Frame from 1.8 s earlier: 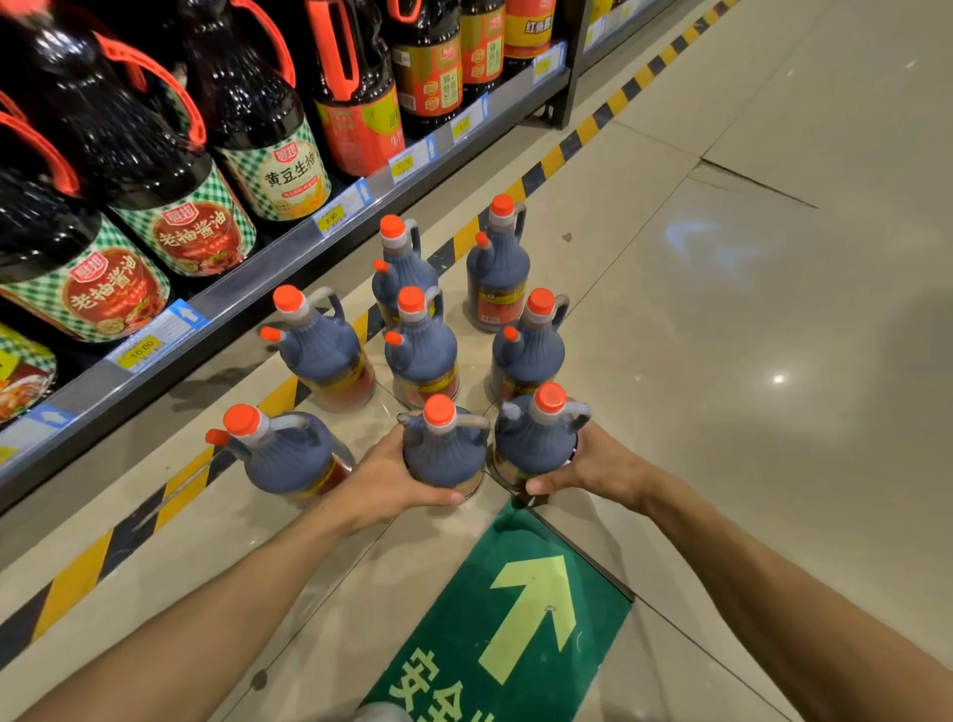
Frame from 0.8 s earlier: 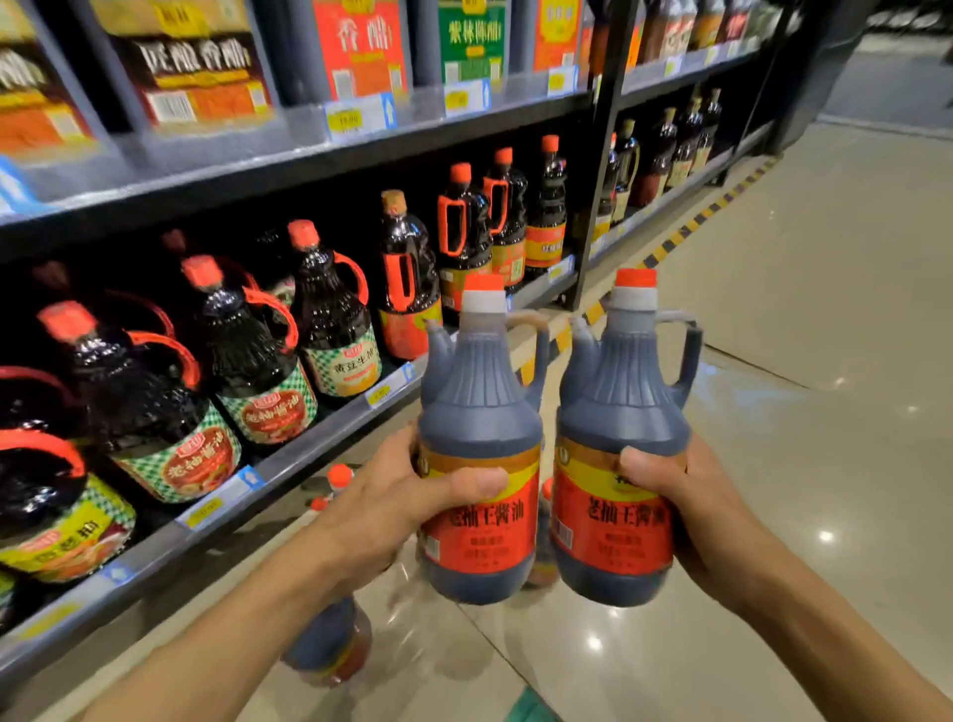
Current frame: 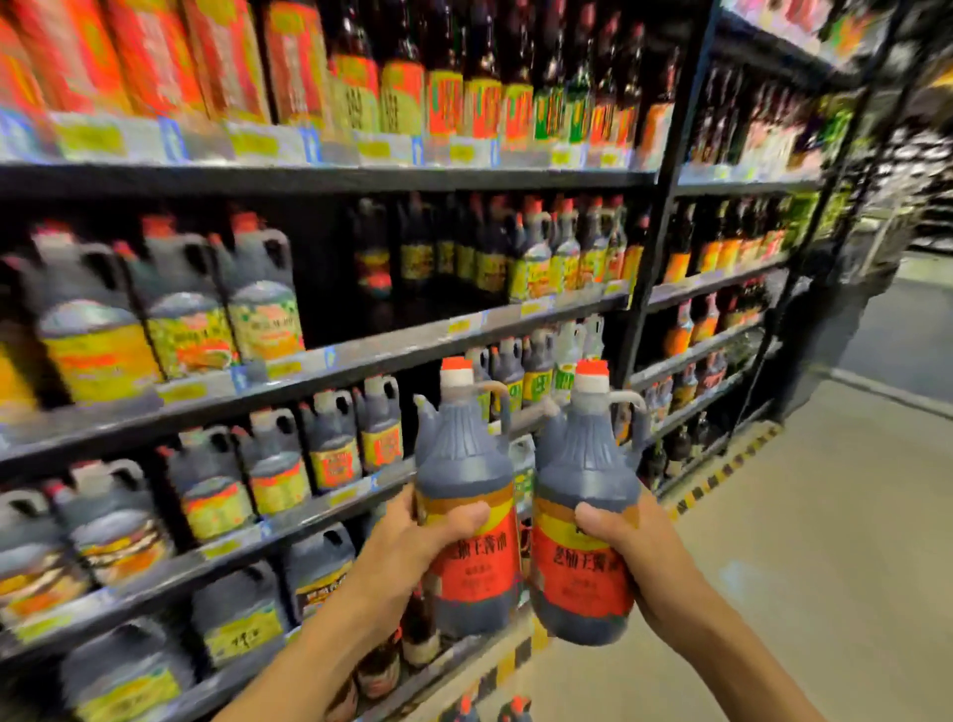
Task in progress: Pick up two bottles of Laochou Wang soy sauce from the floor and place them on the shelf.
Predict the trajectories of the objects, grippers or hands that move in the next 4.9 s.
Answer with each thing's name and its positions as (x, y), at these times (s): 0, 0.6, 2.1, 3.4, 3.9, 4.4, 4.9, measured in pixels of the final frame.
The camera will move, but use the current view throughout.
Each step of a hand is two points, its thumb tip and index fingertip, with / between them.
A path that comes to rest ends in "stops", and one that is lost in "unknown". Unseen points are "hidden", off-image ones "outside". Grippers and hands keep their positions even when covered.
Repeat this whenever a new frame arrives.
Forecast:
red-labeled soy sauce jug: (468, 514) (461, 399) (383, 277) (370, 285) (366, 279) (342, 277) (329, 268)
red-labeled soy sauce jug: (585, 521) (574, 395) (450, 267) (421, 273) (415, 272) (392, 267) (378, 262)
left hand: (502, 521)/(471, 479) (496, 378)/(457, 372) (394, 250)/(382, 271) (394, 287)/(356, 277) (392, 293)/(348, 299) (367, 288)/(321, 289) (354, 281)/(315, 282)
right hand: (572, 516)/(564, 458) (562, 369)/(541, 365) (441, 239)/(433, 263) (422, 282)/(408, 267) (412, 290)/(427, 278) (389, 284)/(401, 270) (374, 281)/(385, 267)

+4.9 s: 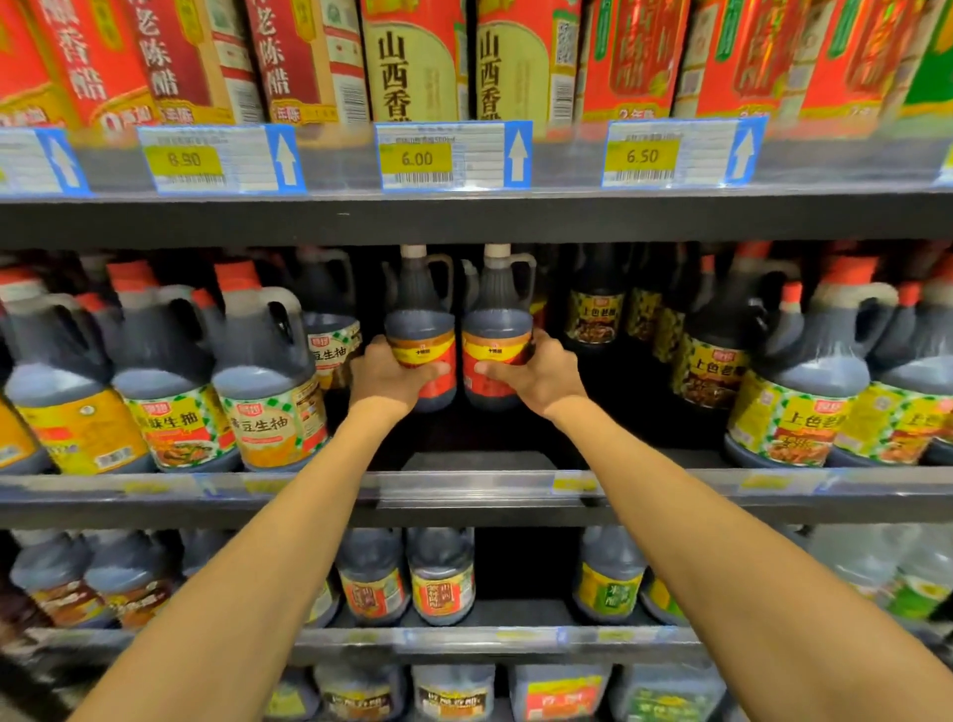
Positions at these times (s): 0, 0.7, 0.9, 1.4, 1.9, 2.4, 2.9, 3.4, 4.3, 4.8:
red-labeled soy sauce jug: (496, 333) (488, 327) (486, 325) (483, 324) (481, 323) (473, 322) (474, 325) (475, 329) (478, 333) (478, 336)
left hand: (446, 361)/(401, 350) (430, 357)/(398, 345) (432, 356)/(397, 342) (433, 353)/(396, 340) (430, 351)/(399, 341) stops
right hand: (475, 366)/(512, 339) (469, 356)/(500, 330) (469, 353)/(500, 329) (468, 351)/(500, 329) (468, 349)/(498, 328) (461, 350)/(491, 330) (461, 349)/(491, 330) (462, 349)/(493, 333) (469, 353)/(493, 331) (472, 361)/(497, 340)

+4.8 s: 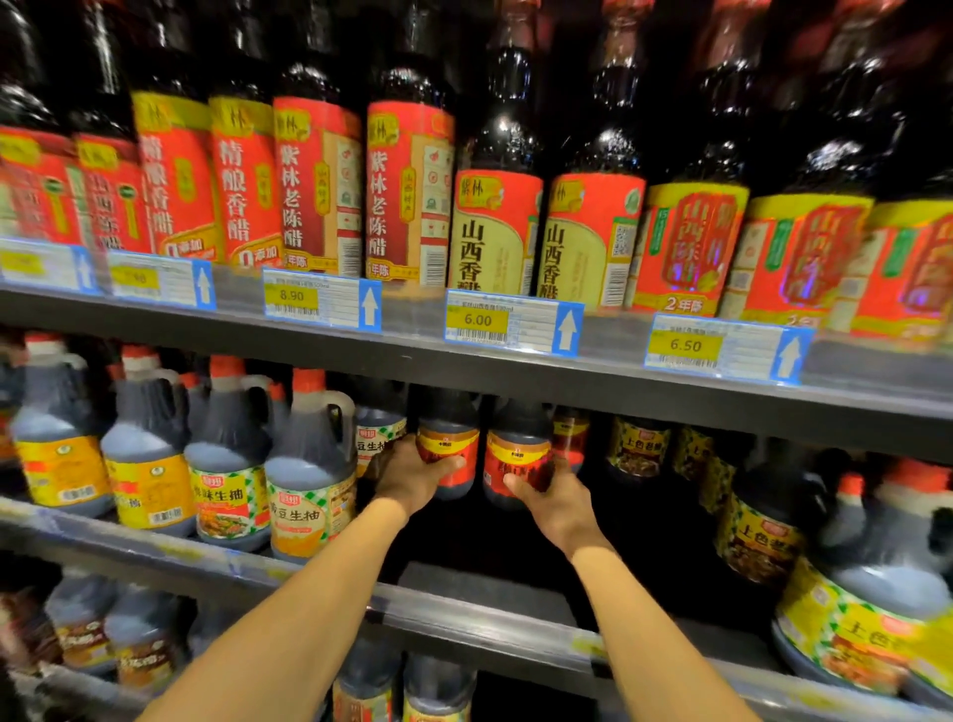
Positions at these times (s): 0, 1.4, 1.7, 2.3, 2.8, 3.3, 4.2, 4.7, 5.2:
left hand: (463, 463)/(443, 446) outside/(231, 671) outside outside outside outside outside outside outside
right hand: (507, 477)/(535, 458) outside outside outside outside outside outside outside outside

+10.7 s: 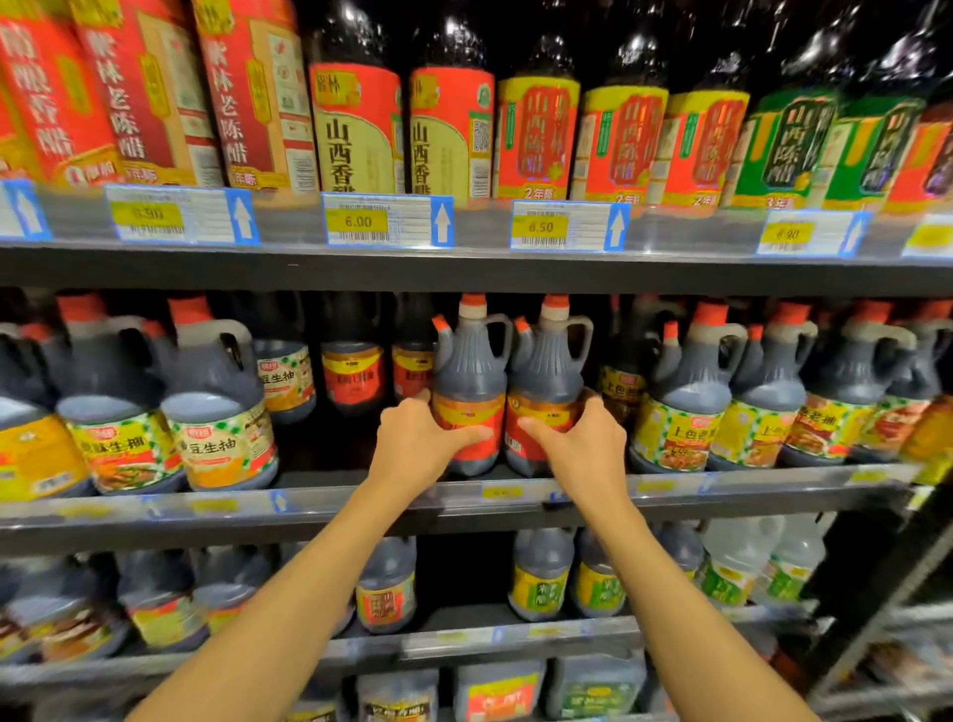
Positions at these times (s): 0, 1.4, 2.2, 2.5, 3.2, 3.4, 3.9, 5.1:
red-labeled soy sauce jug: (469, 393) (489, 358) stops
red-labeled soy sauce jug: (543, 395) (545, 357) stops
left hand: (492, 429)/(439, 427) (510, 378)/(477, 372) (511, 371)/(479, 366) (508, 372)/(473, 362) (507, 371)/(473, 364) (506, 372)/(474, 364) (508, 373)/(478, 362) (501, 381)/(478, 370)
right hand: (524, 417)/(567, 400) (535, 371)/(557, 366) (537, 369)/(551, 363) (531, 366)/(544, 368) (539, 370)/(546, 363) (531, 369)/(538, 367) (536, 363)/(542, 370) (534, 380)/(547, 370)

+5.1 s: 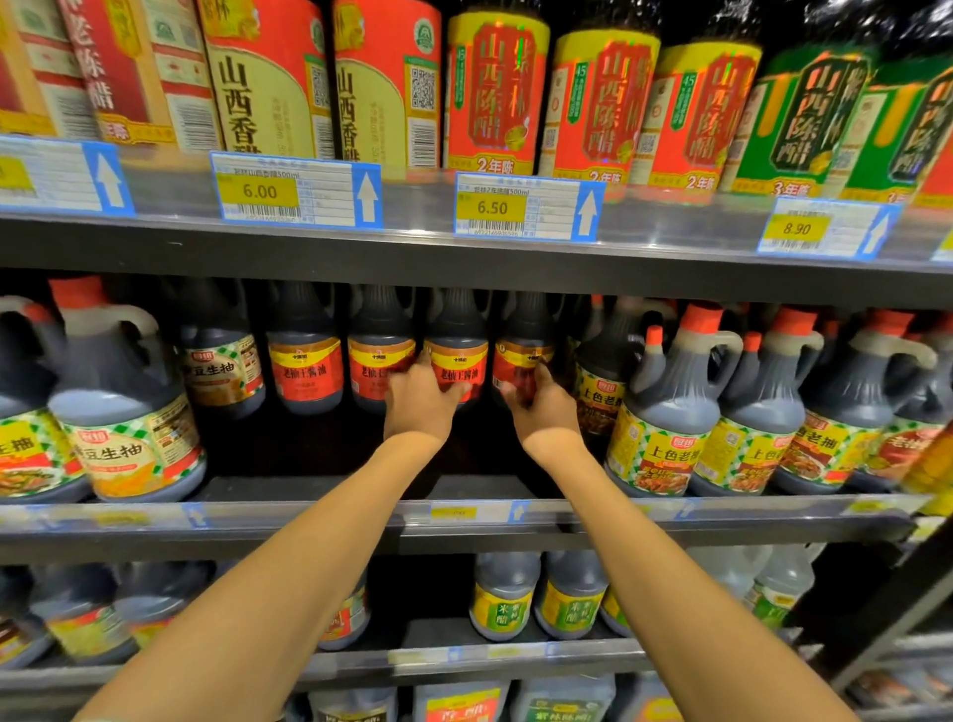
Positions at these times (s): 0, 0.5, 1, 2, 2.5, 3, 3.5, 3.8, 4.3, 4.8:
left hand: (467, 381)/(443, 367) (460, 374)/(440, 368) (446, 410)/(421, 367) outside outside outside outside outside outside outside
right hand: (505, 382)/(521, 371) (506, 388)/(518, 377) (504, 390)/(524, 368) outside outside outside outside outside outside outside

